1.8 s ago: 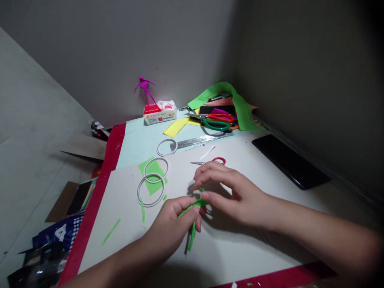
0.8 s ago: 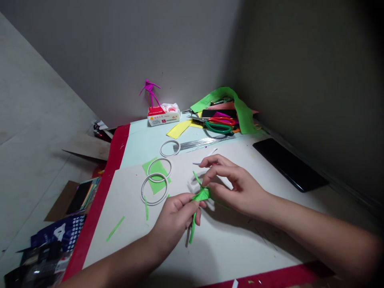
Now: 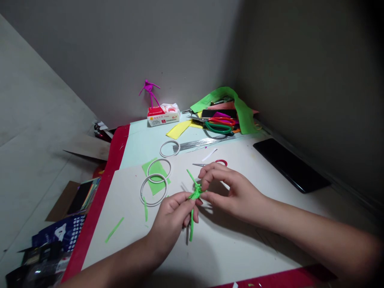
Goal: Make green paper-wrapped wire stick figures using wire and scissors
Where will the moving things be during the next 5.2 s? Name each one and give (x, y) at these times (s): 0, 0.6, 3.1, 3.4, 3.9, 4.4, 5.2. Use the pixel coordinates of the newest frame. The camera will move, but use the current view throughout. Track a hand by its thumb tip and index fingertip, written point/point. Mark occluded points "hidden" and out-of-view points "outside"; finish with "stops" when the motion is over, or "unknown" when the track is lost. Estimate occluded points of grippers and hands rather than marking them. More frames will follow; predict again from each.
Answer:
green paper-wrapped wire stick figure: (196, 194) (192, 192) hidden (182, 190) (214, 221) (213, 231) (212, 234)
thin white tape roll: (154, 190) (154, 190) (189, 195) (202, 187) (202, 189) (198, 187) (199, 191)
right hand: (204, 194)/(204, 192) (202, 196)/(202, 195) (199, 179)/(200, 179) (214, 181)/(212, 180) (221, 183)/(211, 175) (222, 197)/(221, 183) (224, 198)/(206, 192)

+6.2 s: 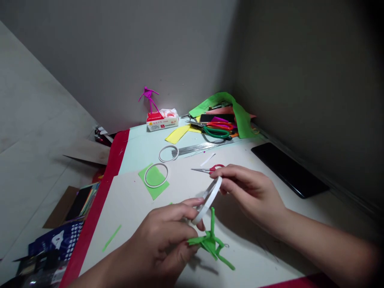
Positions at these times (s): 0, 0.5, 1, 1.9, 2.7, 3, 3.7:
green paper-wrapped wire stick figure: (209, 243) (208, 240) (172, 188) (206, 222) (199, 209) (203, 221) (168, 178)
thin white tape roll: (207, 200) (203, 211) (204, 203) (200, 202) (197, 233) (200, 256) (205, 202)
left hand: (198, 241)/(210, 254) (197, 238)/(210, 252) (172, 195)/(178, 209) (205, 227)/(204, 254) (204, 214)/(202, 246) (207, 221)/(201, 253) (174, 182)/(177, 188)
right hand: (220, 181)/(210, 180) (219, 200)/(205, 196) (212, 185)/(216, 186) (209, 205)/(201, 194) (207, 208)/(208, 216) (208, 180)/(212, 191) (209, 189)/(208, 179)

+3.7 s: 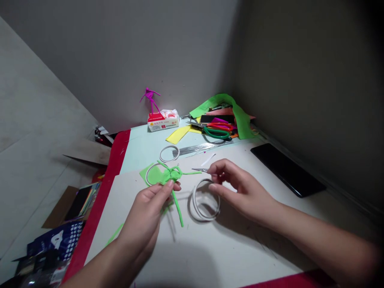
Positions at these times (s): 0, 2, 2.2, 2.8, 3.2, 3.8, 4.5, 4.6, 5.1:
green paper-wrapped wire stick figure: (171, 176) (172, 188) (178, 191) (187, 189) (184, 188) (183, 193) (183, 195) (183, 195) (183, 192)
left hand: (177, 180)/(179, 186) (178, 193)/(181, 207) (180, 197)/(186, 209) (191, 201)/(195, 208) (188, 195)/(192, 213) (187, 201)/(187, 223) (188, 202)/(187, 223) (187, 203)/(186, 224) (187, 198)/(188, 221)
right hand: (210, 187)/(210, 177) (171, 270)/(132, 279) (190, 197)/(183, 157) (191, 187)/(195, 165) (191, 185)/(197, 164) (192, 196)/(190, 199) (192, 193)/(190, 198) stops

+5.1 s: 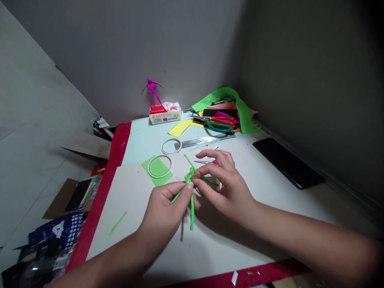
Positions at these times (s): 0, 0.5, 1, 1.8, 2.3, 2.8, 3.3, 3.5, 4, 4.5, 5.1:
green paper-wrapped wire stick figure: (190, 178) (188, 178) (195, 182) (192, 183) (190, 182) (192, 182) (193, 185) stops
left hand: (194, 185)/(195, 206) (190, 184)/(192, 206) (193, 190)/(195, 211) (192, 192)/(193, 211) (191, 192)/(191, 210) (193, 193)/(194, 211) (192, 195)/(195, 212) stops
right hand: (198, 177)/(195, 182) (199, 179)/(195, 179) (197, 183)/(199, 161) (205, 182)/(203, 183) (200, 181)/(199, 186) (199, 183)/(198, 187) (201, 184)/(203, 191) stops

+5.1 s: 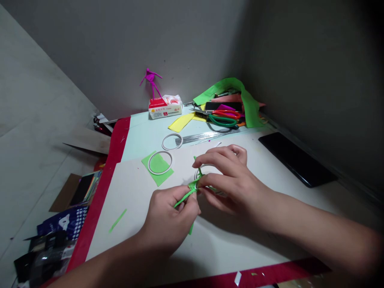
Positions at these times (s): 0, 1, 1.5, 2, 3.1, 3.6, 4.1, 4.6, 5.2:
green paper-wrapped wire stick figure: (194, 186) (192, 184) (194, 186) (194, 187) (197, 186) (199, 188) (202, 190) (206, 198) (208, 210)
left hand: (194, 196)/(197, 214) (192, 193)/(194, 213) (190, 195)/(193, 215) (191, 200)/(194, 217) (192, 196)/(194, 217) (193, 196)/(195, 217) (196, 199)/(196, 222) (200, 205)/(202, 225) (201, 212)/(206, 222)
right hand: (203, 186)/(205, 191) (203, 189)/(202, 192) (202, 189)/(204, 191) (203, 186)/(204, 190) (211, 178)/(215, 180) (215, 163)/(214, 166) (206, 182)/(196, 173) (208, 201)/(204, 198) (223, 207)/(211, 206)

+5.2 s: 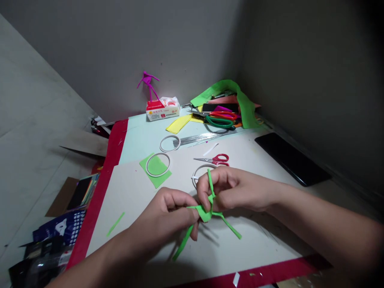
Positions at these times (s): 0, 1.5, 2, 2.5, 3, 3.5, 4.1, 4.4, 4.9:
green paper-wrapped wire stick figure: (205, 212) (196, 187) (192, 178) (197, 173) (199, 191) (188, 190) (185, 191) (184, 190) (183, 195)
left hand: (198, 214)/(202, 224) (194, 197)/(201, 210) (193, 187)/(201, 186) (188, 192)/(192, 181) (176, 184)/(181, 172) (197, 194)/(199, 186) (189, 184)/(195, 202) (186, 184)/(193, 199) (198, 202)/(195, 212)
right hand: (219, 209)/(207, 208) (195, 192)/(199, 193) (190, 196)/(189, 185) (204, 172)/(196, 177) (209, 187)/(199, 191) (197, 191)/(197, 198) (200, 189)/(198, 193) (200, 191)/(197, 195) (195, 194)/(196, 196)

